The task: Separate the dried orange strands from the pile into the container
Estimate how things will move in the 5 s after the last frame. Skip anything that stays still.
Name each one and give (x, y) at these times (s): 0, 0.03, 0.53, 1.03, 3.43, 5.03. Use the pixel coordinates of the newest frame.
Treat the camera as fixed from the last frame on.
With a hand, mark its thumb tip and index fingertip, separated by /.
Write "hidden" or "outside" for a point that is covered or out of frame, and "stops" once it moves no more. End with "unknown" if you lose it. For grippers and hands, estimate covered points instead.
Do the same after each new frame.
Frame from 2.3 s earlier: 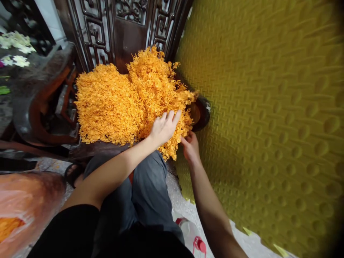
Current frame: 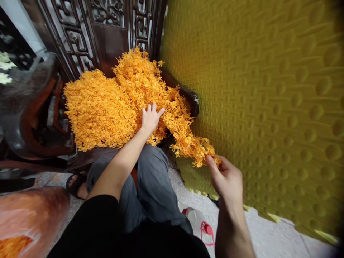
bunch of dried orange strands: (195, 148) (194, 149) (177, 143) (179, 138) hidden hidden
left hand: (156, 116)/(163, 108) (156, 116)/(163, 109) (157, 123)/(163, 110) (173, 135)/(174, 115) (161, 225)/(156, 224) (159, 134)/(162, 125)
right hand: (206, 155)/(205, 157) (205, 156)/(204, 158) (191, 135)/(190, 132) (183, 122)/(179, 121) unknown

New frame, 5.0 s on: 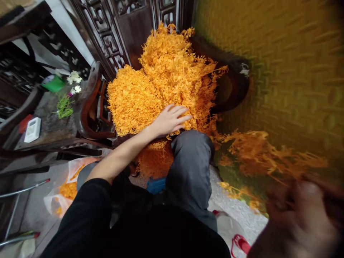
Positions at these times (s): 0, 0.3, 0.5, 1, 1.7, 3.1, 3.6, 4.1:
bunch of dried orange strands: hidden hidden hidden (216, 116) (111, 126) (179, 73) (204, 61) (209, 63)
dried orange branching sprig: hidden hidden hidden hidden hidden (72, 160) (93, 154) (94, 153)
left hand: (181, 125)/(187, 114) (200, 110)/(205, 98) (198, 103)/(205, 94) (172, 93)/(187, 97) (93, 117)/(92, 108) outside/(28, 141) (71, 119)/(77, 123) (72, 115)/(78, 119)

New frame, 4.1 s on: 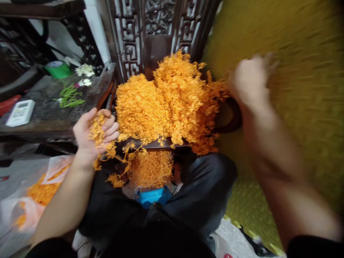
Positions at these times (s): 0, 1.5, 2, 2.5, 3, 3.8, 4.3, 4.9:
dried orange branching sprig: (109, 149) (151, 141) (161, 138) (154, 135) (147, 151) (144, 131) (147, 132) (147, 128)
left hand: (94, 105)/(105, 110) (156, 130)/(148, 138) (158, 122)/(153, 129) (156, 117)/(149, 125) (148, 128)/(144, 136) (142, 119)/(128, 123) (146, 118)/(130, 120) (137, 115)/(127, 119)
right hand: (221, 60)/(242, 64) (142, 130)/(145, 109) (145, 100)/(149, 109) (144, 95)/(146, 105) (153, 79)/(155, 92) (137, 102)/(129, 111) (132, 97)/(140, 109) (137, 99)/(139, 107)

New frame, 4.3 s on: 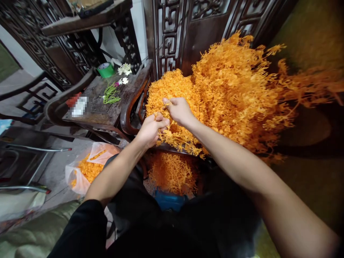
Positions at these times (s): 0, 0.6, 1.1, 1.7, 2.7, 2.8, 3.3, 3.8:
dried orange branching sprig: (175, 136) (175, 133) (168, 129) (164, 128) (127, 92) (130, 96) (157, 177) (172, 123)
left hand: (176, 121)/(158, 122) (167, 117)/(154, 120) (163, 119)/(148, 120) (162, 114)/(147, 117) (142, 101)/(130, 112) (144, 106)/(130, 114) (166, 163)/(154, 151) unknown
right hand: (162, 96)/(170, 109) (169, 99)/(170, 108) (189, 100)/(184, 103) (174, 109)/(179, 116) (157, 145)/(166, 147) (164, 136)/(172, 138) (174, 102)/(182, 104) (176, 106)/(172, 101)

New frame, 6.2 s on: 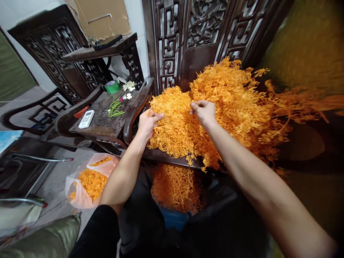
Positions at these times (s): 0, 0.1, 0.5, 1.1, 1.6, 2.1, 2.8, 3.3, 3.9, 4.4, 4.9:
dried orange branching sprig: (161, 120) (161, 120) (162, 117) (144, 101) (163, 129) (164, 155) (152, 159) (168, 159) (161, 141) (166, 135) (153, 145)
left hand: (167, 114)/(152, 117) (166, 114)/(151, 118) (166, 114)/(151, 117) (150, 102)/(138, 114) (170, 125)/(159, 123) (170, 139)/(160, 141) (158, 130)/(153, 147) (167, 132)/(164, 147) (158, 127)/(164, 131) (172, 139)/(170, 130) (156, 127)/(153, 126)
right hand: (187, 103)/(187, 106) (185, 107)/(184, 106) (179, 111)/(175, 104) (171, 120)/(174, 121) (167, 120)/(169, 117) (179, 148)/(175, 142) (190, 122)/(188, 119) (172, 135)/(163, 132) (201, 120)/(192, 123) (170, 137)/(170, 137) (200, 109)/(196, 116)

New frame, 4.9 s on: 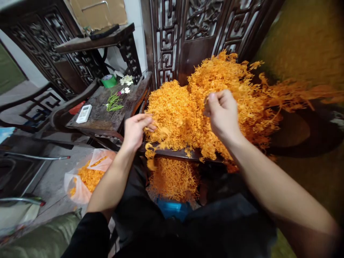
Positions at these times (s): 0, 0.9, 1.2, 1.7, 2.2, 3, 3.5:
dried orange branching sprig: (153, 136) (159, 133) (159, 124) (145, 115) (169, 139) (170, 140) (161, 123)
left hand: (157, 118)/(154, 117) (155, 116)/(158, 119) (161, 117)/(165, 118) (139, 107)/(144, 109) (164, 136)/(155, 125) (162, 127)/(164, 127) (173, 120)/(168, 126)
right hand: (200, 98)/(195, 106) (208, 95)/(206, 97) (165, 132)/(166, 128) (161, 155)/(156, 160) (170, 123)/(175, 133) (170, 134)/(177, 141) (166, 134)/(173, 130)

